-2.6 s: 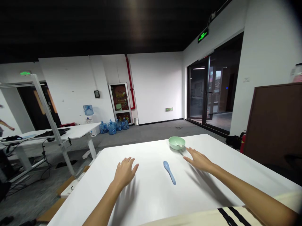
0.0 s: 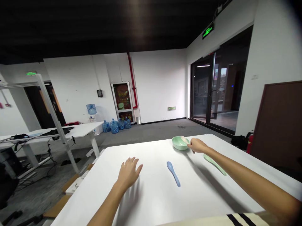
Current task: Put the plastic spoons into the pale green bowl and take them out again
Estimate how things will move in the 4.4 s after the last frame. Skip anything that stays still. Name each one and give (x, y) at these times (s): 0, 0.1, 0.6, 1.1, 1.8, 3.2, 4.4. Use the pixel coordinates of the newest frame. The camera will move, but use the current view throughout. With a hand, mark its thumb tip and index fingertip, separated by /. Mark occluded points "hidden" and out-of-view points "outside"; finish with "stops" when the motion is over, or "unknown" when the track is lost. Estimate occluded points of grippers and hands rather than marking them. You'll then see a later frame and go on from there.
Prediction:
beige plastic spoon: (188, 143) (190, 148) (196, 164) stops
right hand: (187, 145)/(194, 153) (190, 150)/(197, 158) (198, 167)/(202, 171) unknown

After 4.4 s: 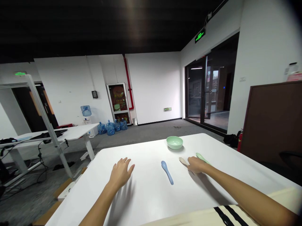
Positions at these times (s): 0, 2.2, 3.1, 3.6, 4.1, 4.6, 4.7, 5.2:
beige plastic spoon: (187, 164) (175, 143) (177, 145) (177, 145) (177, 145) (177, 145) (177, 145) (174, 143)
right hand: (190, 168)/(191, 168) (174, 140)/(177, 142) (181, 152)/(181, 147) (181, 157)/(181, 151) (182, 157)/(181, 153) (178, 146)/(180, 148) (177, 143)/(179, 144) (175, 142)/(177, 143)

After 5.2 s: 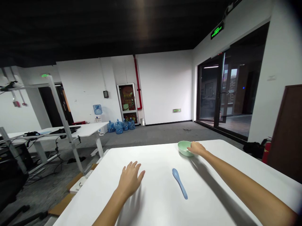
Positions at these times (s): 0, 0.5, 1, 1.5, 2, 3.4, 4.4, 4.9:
beige plastic spoon: (188, 149) (187, 150) (203, 146) (227, 162) (234, 171) (238, 177) (243, 182) (243, 182)
pale green plastic spoon: (229, 176) (229, 176) (229, 176) (229, 176) (229, 176) (229, 176) (227, 174) (209, 169)
right hand: (189, 148)/(191, 149) (189, 149)/(191, 150) (204, 147)/(208, 153) (227, 164)/(232, 168) (234, 173)/(237, 175) (235, 177)/(237, 178) (230, 176)/(229, 175) (212, 172)/(218, 175)

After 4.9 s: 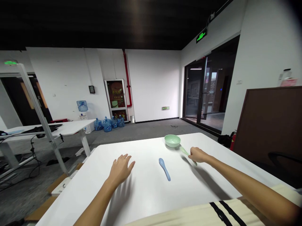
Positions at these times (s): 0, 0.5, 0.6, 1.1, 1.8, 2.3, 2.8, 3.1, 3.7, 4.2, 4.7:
pale green plastic spoon: (188, 155) (186, 161) (186, 162) stops

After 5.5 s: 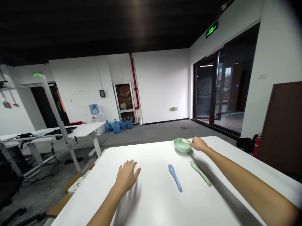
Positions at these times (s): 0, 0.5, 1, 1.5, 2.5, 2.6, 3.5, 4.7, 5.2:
beige plastic spoon: (189, 143) (184, 147) (184, 147) (187, 149) (187, 149) (187, 149) (187, 149) (183, 147) (187, 143)
right hand: (192, 145)/(193, 145) (185, 147)/(187, 145) (185, 145)/(188, 145) (191, 144)/(193, 141) (199, 159)/(200, 151) (199, 159)/(200, 151) (197, 155)/(198, 151) (184, 148)/(185, 145) (189, 145)/(191, 148)

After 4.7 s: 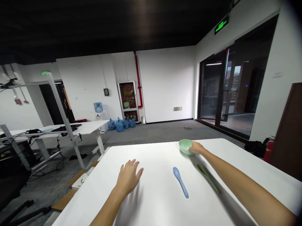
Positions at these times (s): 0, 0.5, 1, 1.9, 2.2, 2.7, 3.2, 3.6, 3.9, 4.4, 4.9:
beige plastic spoon: (189, 149) (194, 145) (202, 163) (202, 176) (202, 176) (202, 176) (204, 179) stops
pale green plastic spoon: (208, 178) (208, 178) (208, 178) (208, 178) (208, 178) (208, 178) (211, 176) (213, 175) (219, 169) (229, 174) (229, 175)
right hand: (190, 149)/(191, 147) (196, 147)/(198, 150) (206, 171)/(213, 178) (209, 185)/(211, 187) (209, 186)/(210, 186) (208, 184)/(209, 185) unknown

